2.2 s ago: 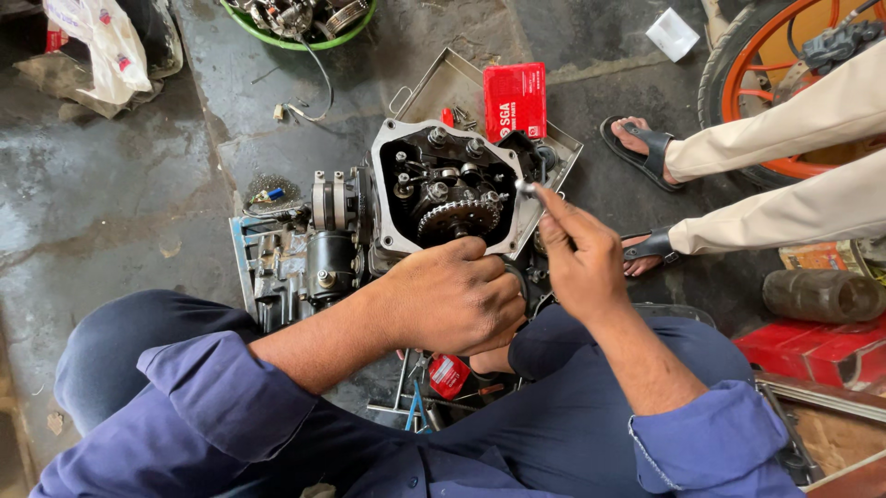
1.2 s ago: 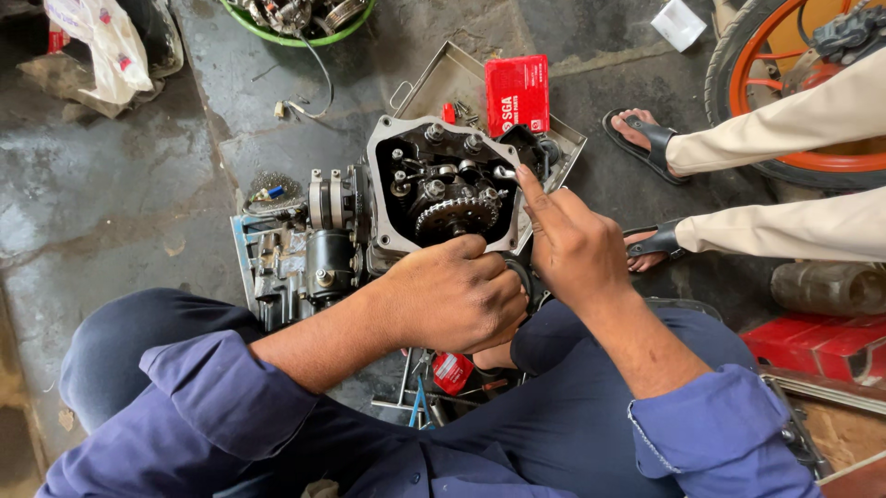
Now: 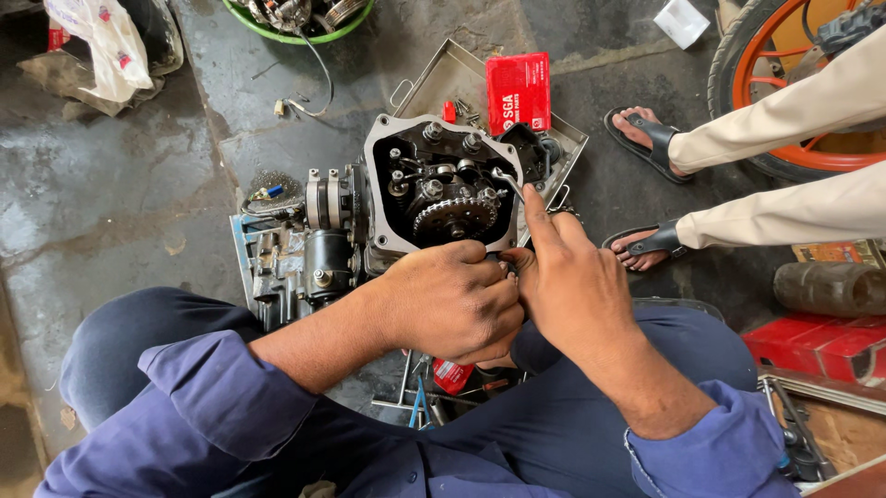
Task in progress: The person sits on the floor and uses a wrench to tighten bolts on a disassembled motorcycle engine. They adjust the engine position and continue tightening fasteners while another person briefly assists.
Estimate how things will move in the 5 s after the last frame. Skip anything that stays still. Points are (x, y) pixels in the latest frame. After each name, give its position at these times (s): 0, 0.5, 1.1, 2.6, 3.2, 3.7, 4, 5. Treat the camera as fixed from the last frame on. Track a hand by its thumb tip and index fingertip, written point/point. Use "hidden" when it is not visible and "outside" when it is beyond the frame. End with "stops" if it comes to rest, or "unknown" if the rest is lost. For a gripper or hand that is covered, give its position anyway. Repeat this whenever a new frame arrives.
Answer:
silver ring wrench: (515, 185) (594, 164) (505, 170) (507, 170) (506, 174) stops
motorcycle engine with open cylinder head: (392, 225) (392, 225) (381, 246) (387, 250) stops
left hand: (509, 329)/(483, 312) (483, 318)/(444, 309) (401, 189)/(396, 176) (398, 175)/(382, 181) (396, 176)/(384, 180) (392, 177)/(383, 180) (388, 178)/(378, 181) (392, 178)/(376, 181)
right hand: (511, 259)/(530, 191) (560, 180)/(557, 176) (500, 190)/(501, 178) stops

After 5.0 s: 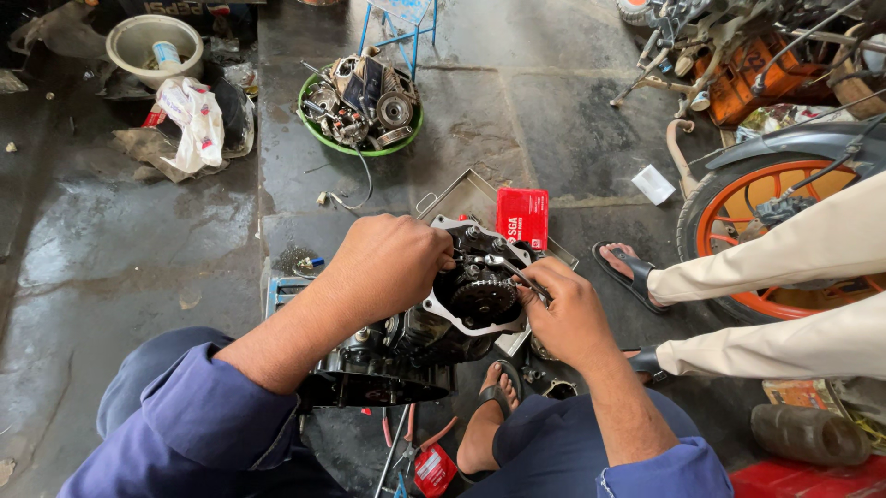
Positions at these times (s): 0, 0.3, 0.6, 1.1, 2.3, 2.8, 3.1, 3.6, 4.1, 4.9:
silver ring wrench: (521, 275) (522, 262) (513, 269) (513, 267) (555, 287) (541, 304) (546, 305) stops
left hand: (442, 263)/(427, 263) (446, 263)/(438, 260) (446, 263)/(444, 258) (441, 259)/(437, 258) (358, 255)/(359, 242) (364, 254)/(371, 243) (368, 259)/(373, 246) (388, 295)/(383, 254) stops
right hand: (518, 288)/(522, 275) (526, 283)/(523, 261) (520, 284)/(514, 260) (522, 284)/(515, 260) (542, 284)/(540, 275) (523, 295)/(522, 278) stops

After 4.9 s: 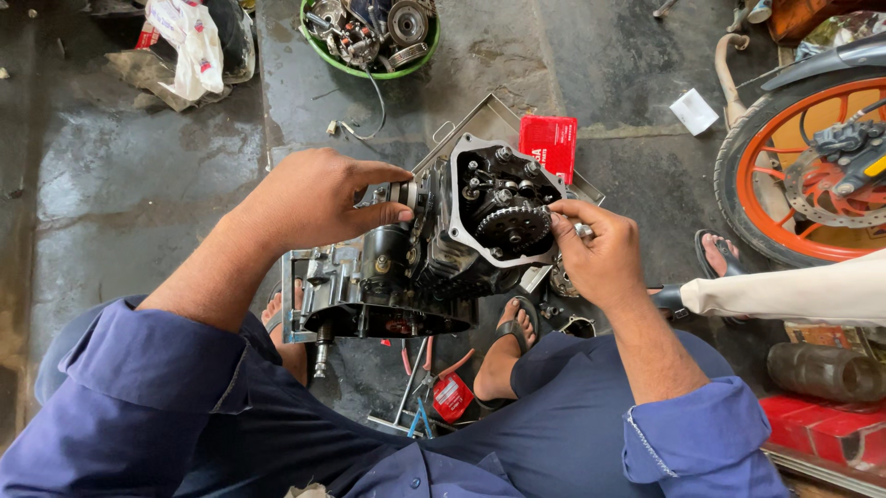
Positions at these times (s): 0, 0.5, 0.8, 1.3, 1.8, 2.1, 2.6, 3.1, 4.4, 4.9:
silver ring wrench: (583, 230) (578, 230) (577, 227) (580, 228) (580, 227) (581, 228) (732, 226) (788, 214) (722, 208) (713, 206)
left hand: (409, 221)/(403, 178) (409, 218)/(404, 178) (408, 215)/(404, 176) (407, 217)/(405, 180) (408, 217)/(404, 179) (407, 217)/(405, 181) (406, 217)/(406, 178) (355, 179)/(359, 164) (390, 213)/(399, 174) (390, 212)/(399, 173)
right hand: (554, 217)/(552, 208) (552, 218)/(549, 207) (550, 217)/(552, 206) (554, 216)/(554, 207) (555, 215)/(553, 205) (557, 218)/(554, 209) (724, 177)/(716, 157) (776, 177)/(752, 180) (709, 169)/(678, 178) (698, 168)/(669, 180)

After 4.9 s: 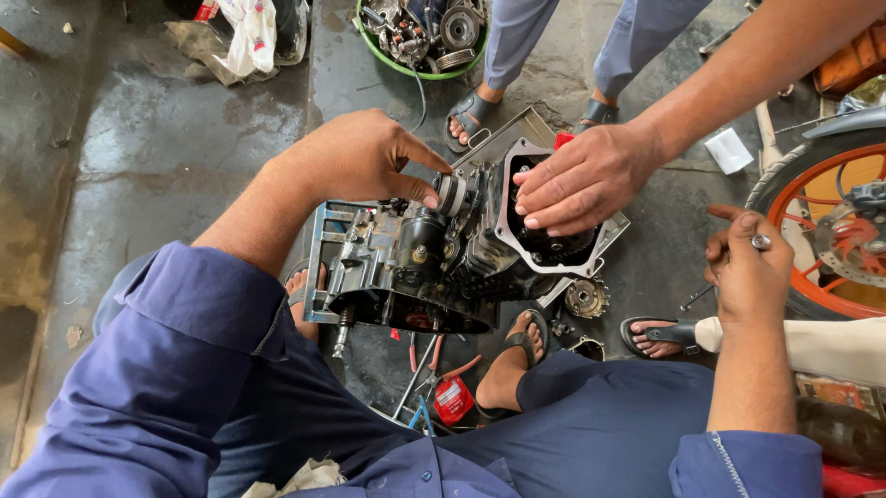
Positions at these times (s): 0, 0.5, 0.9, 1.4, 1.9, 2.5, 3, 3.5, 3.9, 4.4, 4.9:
silver ring wrench: (755, 246) (752, 247) (750, 248) (749, 248) (747, 248) (741, 249) (738, 249) (735, 249) (658, 249) (676, 229) (656, 238)
small thin metal adjusting tool: hidden hidden hidden hidden hidden hidden hidden hidden (509, 116) (480, 143) (500, 176)
left hand: (436, 208)/(448, 172) (437, 208)/(449, 173) (437, 210)/(449, 174) (438, 209)/(450, 173) (440, 209)/(452, 172) (439, 212)/(451, 174) (438, 211)/(450, 175) (438, 211)/(450, 174) (483, 137)/(499, 112) (502, 165)/(511, 159) (517, 203)/(514, 182)
right hand: (745, 206)/(711, 214) (741, 207)/(708, 215) (740, 209)/(704, 216) (737, 209)/(704, 217) (735, 209)/(702, 217) (730, 212)/(698, 219) (725, 212)/(694, 218) (721, 213)/(692, 218) (626, 234)/(626, 224) (639, 220)/(641, 230) (620, 231)/(616, 231)

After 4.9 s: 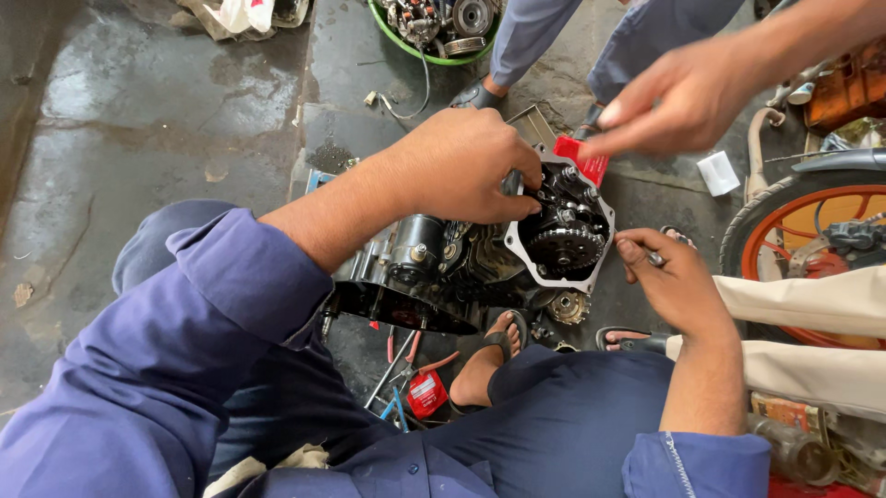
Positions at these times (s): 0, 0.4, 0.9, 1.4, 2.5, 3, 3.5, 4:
silver ring wrench: (653, 257) (646, 258) (649, 253) (597, 191) (575, 197) (585, 207) (568, 190) (581, 177)
motorcycle engine with open cylinder head: (457, 252) (457, 252) (457, 252) (457, 252) (460, 246) (460, 247) (461, 239) (470, 216)
small thin metal adjusting tool: (512, 181) (519, 181) (519, 179) hidden hidden hidden hidden (560, 144)
left hand: (527, 212)/(526, 189) (535, 205)/(524, 190) (535, 203)/(527, 190) (559, 129)/(600, 75) (593, 114)/(587, 116) (584, 116)/(583, 136) (579, 114)/(588, 113) (579, 184)/(586, 144)
right hand: (619, 246)/(614, 245) (613, 249)/(609, 246) (618, 241)/(617, 234) (602, 200)/(591, 166) (592, 175)/(603, 177) (656, 169)/(636, 214) (607, 111)/(614, 151) (582, 107)/(590, 141)

